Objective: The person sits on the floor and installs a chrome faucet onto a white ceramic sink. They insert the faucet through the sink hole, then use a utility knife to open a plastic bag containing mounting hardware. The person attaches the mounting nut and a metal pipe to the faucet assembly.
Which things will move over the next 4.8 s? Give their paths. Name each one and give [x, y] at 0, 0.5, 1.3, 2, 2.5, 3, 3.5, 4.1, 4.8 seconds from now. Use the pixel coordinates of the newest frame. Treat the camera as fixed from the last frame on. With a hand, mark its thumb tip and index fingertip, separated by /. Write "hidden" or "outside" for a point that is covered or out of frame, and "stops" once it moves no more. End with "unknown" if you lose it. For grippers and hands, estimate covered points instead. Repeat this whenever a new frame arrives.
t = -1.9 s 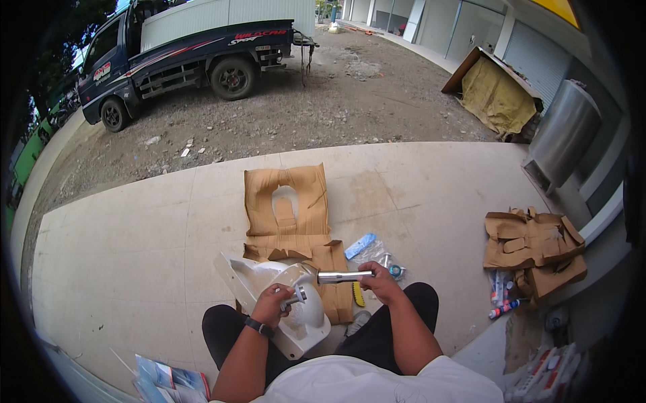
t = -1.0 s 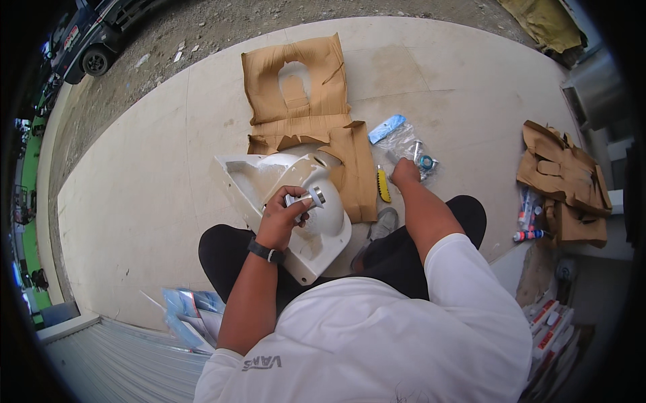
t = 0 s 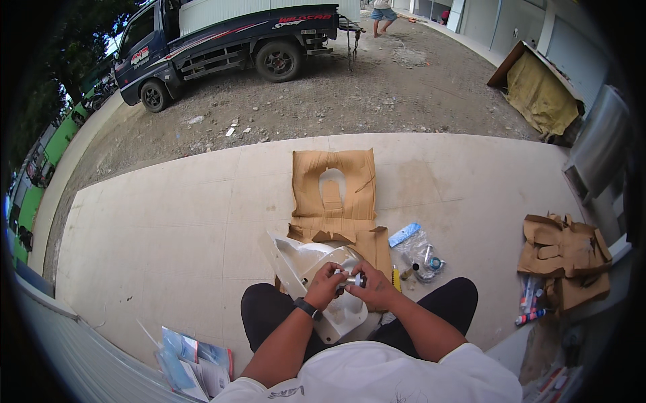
left hand: [345, 273]/[342, 271] [342, 270]/[342, 274] [353, 281]/[348, 279] [358, 286]/[353, 282] [356, 281]/[350, 275] [355, 278]/[349, 273] [354, 280]/[350, 276] [352, 282]/[349, 278] [349, 277]/[346, 273]
right hand: [348, 290]/[355, 276] [349, 290]/[352, 278] [350, 291]/[352, 280] [353, 298]/[358, 278] [353, 291]/[360, 276] [350, 289]/[361, 274] [355, 294]/[357, 276] [363, 296]/[360, 280] [354, 291]/[360, 277]

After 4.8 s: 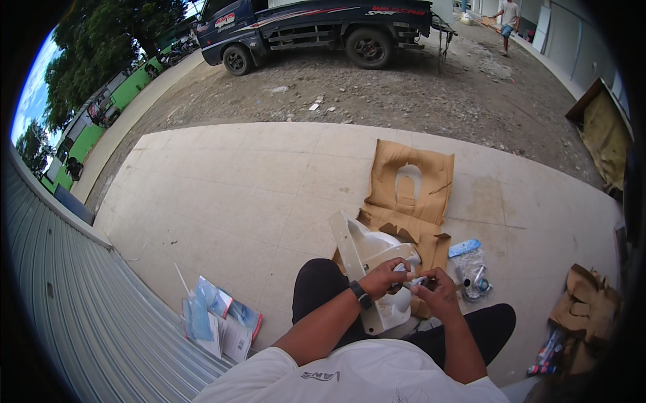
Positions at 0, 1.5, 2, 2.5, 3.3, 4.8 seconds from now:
left hand: [411, 274]/[408, 270] [412, 280]/[416, 256] [412, 288]/[416, 263] [409, 286]/[407, 271] [402, 289]/[400, 278] [406, 270]/[407, 265]
right hand: [411, 289]/[421, 278] [416, 286]/[422, 268] [420, 288]/[422, 271] [413, 296]/[422, 265] [402, 301]/[407, 278] [414, 284]/[418, 260]

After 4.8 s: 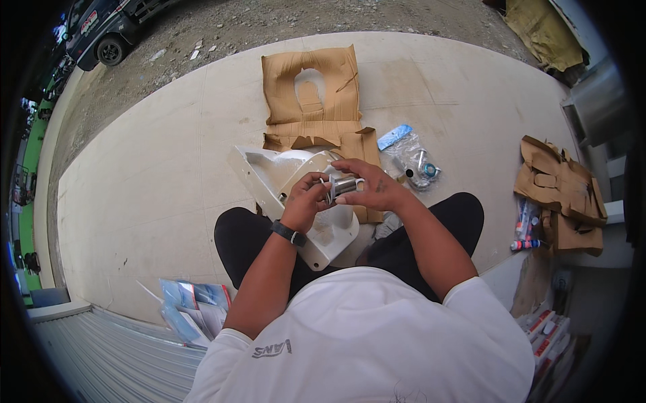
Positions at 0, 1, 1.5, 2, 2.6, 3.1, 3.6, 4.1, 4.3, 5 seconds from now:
chrome drain fitting: [342, 186] [335, 184] [331, 178] [333, 177] [329, 179] stops
right hand: [342, 198]/[337, 168] [340, 193]/[345, 182] [338, 192]/[340, 181] [342, 193]/[344, 181] [339, 195]/[342, 189] [338, 194]/[338, 186] [338, 192]/[336, 182] [341, 189]/[339, 176] [341, 187]/[343, 172] [342, 191]/[334, 172]

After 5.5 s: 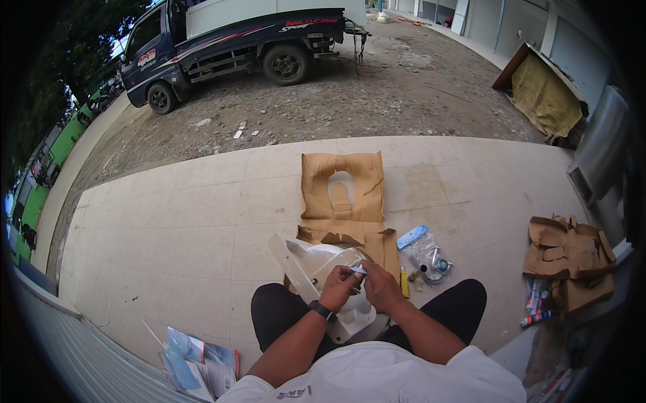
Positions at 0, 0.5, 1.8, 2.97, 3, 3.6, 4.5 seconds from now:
chrome drain fitting: [357, 273] [357, 272] [358, 278] [351, 280] [351, 280] [353, 277] [372, 279]
white ring washer: [358, 269] [359, 267] [359, 271] [379, 283] [379, 282] [379, 278] hidden
left hand: [358, 274]/[354, 271] [356, 272]/[354, 269] [361, 276]/[357, 277] [351, 274]/[349, 265] [351, 274]/[349, 265] [354, 272]/[345, 266] [366, 281]/[367, 273]
right hand: [368, 279]/[364, 262] [368, 279]/[361, 263] [367, 279]/[360, 268] [384, 282]/[389, 282] [383, 285]/[387, 286] [387, 278]/[396, 271] [373, 289]/[371, 269]

